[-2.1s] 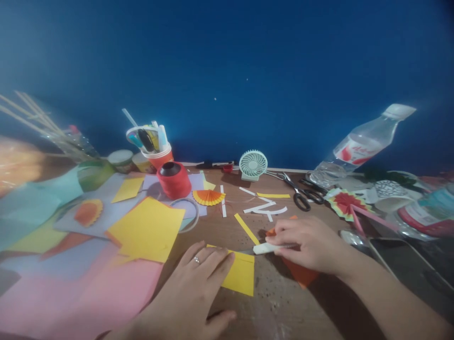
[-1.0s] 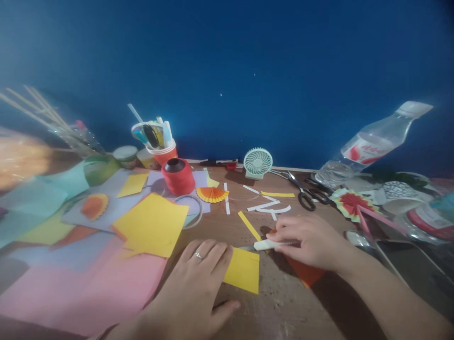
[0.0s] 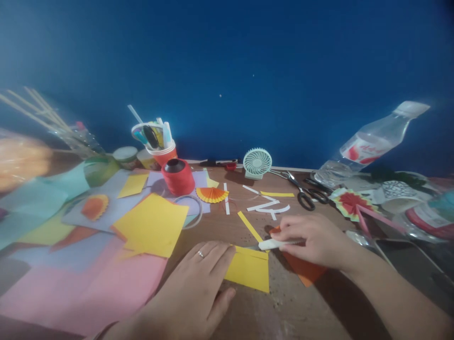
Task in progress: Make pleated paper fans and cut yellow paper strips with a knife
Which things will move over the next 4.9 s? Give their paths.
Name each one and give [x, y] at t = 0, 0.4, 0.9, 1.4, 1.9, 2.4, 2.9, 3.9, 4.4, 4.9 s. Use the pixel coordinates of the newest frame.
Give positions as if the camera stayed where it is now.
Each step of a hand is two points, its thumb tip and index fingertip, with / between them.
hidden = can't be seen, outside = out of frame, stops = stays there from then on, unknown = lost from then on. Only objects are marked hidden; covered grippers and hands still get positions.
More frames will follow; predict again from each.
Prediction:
white-handled knife: [270, 245] [266, 243] [272, 245] [269, 244] [264, 244] [264, 243] [261, 243] [267, 210] [275, 206] [275, 206]
left hand: [225, 286]/[238, 252] [231, 291]/[244, 253] [234, 310]/[244, 257] [239, 313]/[248, 257] [237, 311]/[247, 256] [232, 310]/[244, 254] [232, 309]/[244, 254] [233, 313]/[244, 255] [233, 314]/[248, 263] [231, 289]/[230, 263]
right hand: [283, 244]/[273, 242] [279, 242]/[269, 241] [283, 244]/[274, 244] [283, 244]/[273, 243] [275, 242]/[268, 242] [275, 243]/[267, 243] [272, 243]/[264, 242] [278, 216]/[274, 206] [255, 262]/[246, 253] [266, 245]/[253, 227]

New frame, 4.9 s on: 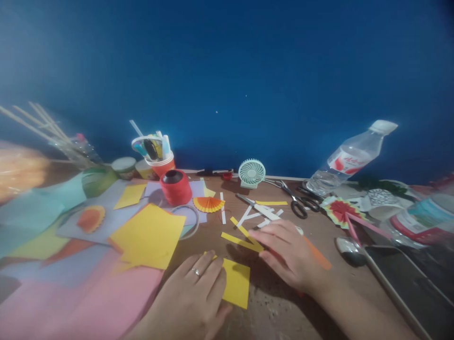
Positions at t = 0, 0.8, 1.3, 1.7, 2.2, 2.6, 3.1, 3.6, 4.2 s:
white-handled knife: [267, 212] [267, 212] [265, 215] [267, 212] [278, 213] stops
small yellow paper sheet: [234, 281] [232, 266] [182, 248] [135, 231] stops
yellow paper strip: [245, 232] [245, 232] [245, 232] [245, 232] [245, 232] [237, 239] [243, 246] [248, 255] [240, 240]
yellow paper strip: [241, 243] [239, 245] [239, 245] [239, 245] [238, 247] [235, 254] [239, 253] [242, 258] [234, 241]
left hand: [228, 301]/[227, 274] [219, 294]/[238, 280] unknown
right hand: [262, 254]/[249, 237] [295, 228]/[281, 219] [283, 227]/[281, 226] [286, 223]/[280, 218] [259, 260]/[251, 257] [250, 275]/[251, 267] [271, 242]/[260, 245] [291, 220]/[292, 234] [289, 228]/[295, 241]

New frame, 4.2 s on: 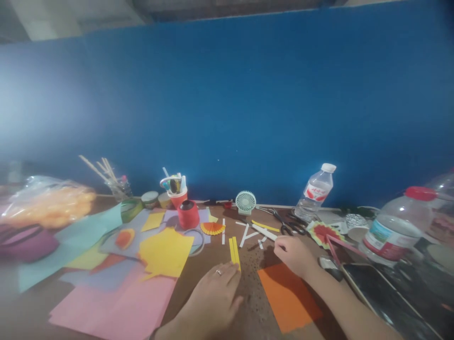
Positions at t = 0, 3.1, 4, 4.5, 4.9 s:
orange paper sheet: [288, 296] [253, 304] [250, 295] [248, 274] [252, 282]
yellow paper strip: [236, 251] [229, 241] stops
yellow paper strip: [232, 252] [224, 240] stops
right hand: [278, 246]/[283, 257] [249, 276]/[253, 275] [251, 264]/[256, 266] [258, 266]/[257, 256] [257, 274]/[263, 278]

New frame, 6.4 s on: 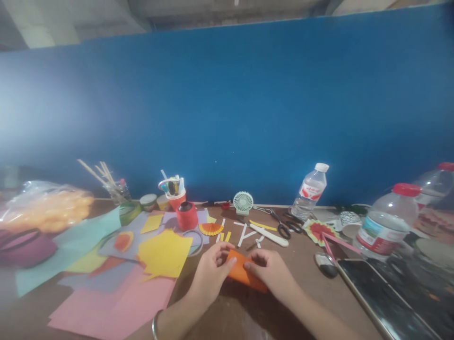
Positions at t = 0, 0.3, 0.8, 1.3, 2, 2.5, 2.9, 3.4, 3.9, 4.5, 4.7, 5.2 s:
orange paper sheet: [245, 271] [241, 259] [239, 267] [240, 268] [241, 267] [241, 266] [241, 265] [244, 260] stops
left hand: [234, 259]/[234, 250] [228, 251]/[226, 246] [233, 264]/[238, 255] [233, 263]/[240, 256] [233, 263]/[238, 255] [233, 262]/[238, 255] [232, 260]/[236, 255] [229, 253]/[230, 250] [228, 252]/[230, 250] [229, 253]/[235, 251] [229, 253]/[235, 251] [229, 254]/[230, 250]
right hand: [246, 264]/[248, 268] [248, 258]/[248, 253] [251, 253]/[248, 256] [252, 252]/[251, 253] [252, 254]/[251, 251] [253, 253]/[252, 251] [254, 252]/[254, 252] [257, 248]/[258, 249] stops

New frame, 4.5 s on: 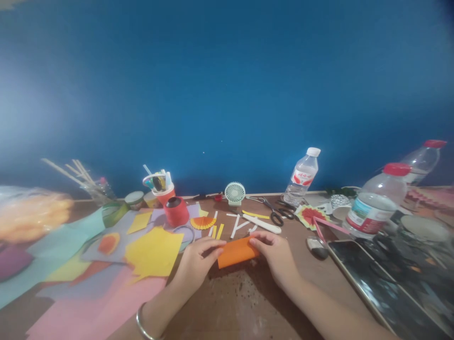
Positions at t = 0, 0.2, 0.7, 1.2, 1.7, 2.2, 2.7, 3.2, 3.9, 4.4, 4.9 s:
orange paper sheet: [238, 252] [237, 252] [238, 252] [237, 251] [239, 261] [240, 265] [237, 267] stops
left hand: [221, 248]/[227, 245] [221, 248]/[227, 245] [221, 248]/[222, 244] [222, 249]/[224, 245] [224, 263]/[233, 274] [227, 277]/[231, 283] [219, 283]/[241, 278] [217, 286]/[240, 272] [208, 283]/[227, 266] [209, 290]/[230, 277] [196, 279]/[225, 284]
right hand: [251, 239]/[250, 237] [251, 239]/[251, 239] [251, 238]/[252, 240] [250, 239]/[251, 240] [255, 263]/[256, 271] [256, 272]/[255, 275] [244, 265]/[235, 255] [243, 265]/[237, 255] [246, 263]/[249, 256] [246, 261]/[240, 250] [244, 263]/[250, 258]

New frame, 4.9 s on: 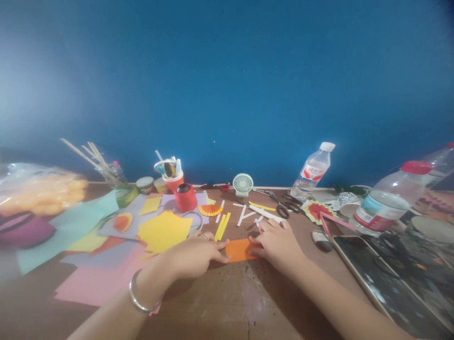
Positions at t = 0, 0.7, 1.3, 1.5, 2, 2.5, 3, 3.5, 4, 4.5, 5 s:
orange paper sheet: [241, 250] [242, 250] [243, 250] [243, 247] [242, 246] [243, 253] [250, 253] [247, 251] [244, 252] [248, 258] [248, 253]
left hand: [204, 258]/[231, 265] [229, 260]/[237, 248] [238, 262]/[231, 247] [237, 257]/[236, 251] [232, 247]/[233, 252] [235, 256]/[236, 225] [244, 276]/[255, 260] [241, 274]/[248, 261] [232, 259]/[239, 258] [232, 300]/[245, 267] [228, 296]/[241, 266]
right hand: [249, 248]/[255, 245] [254, 248]/[254, 243] [251, 245]/[263, 246] [250, 248]/[253, 239] [252, 246]/[247, 242] [254, 236]/[254, 241] [263, 231]/[252, 228] [259, 250]/[256, 257] [259, 265]/[259, 271] [258, 275]/[262, 280] [256, 261]/[259, 266]

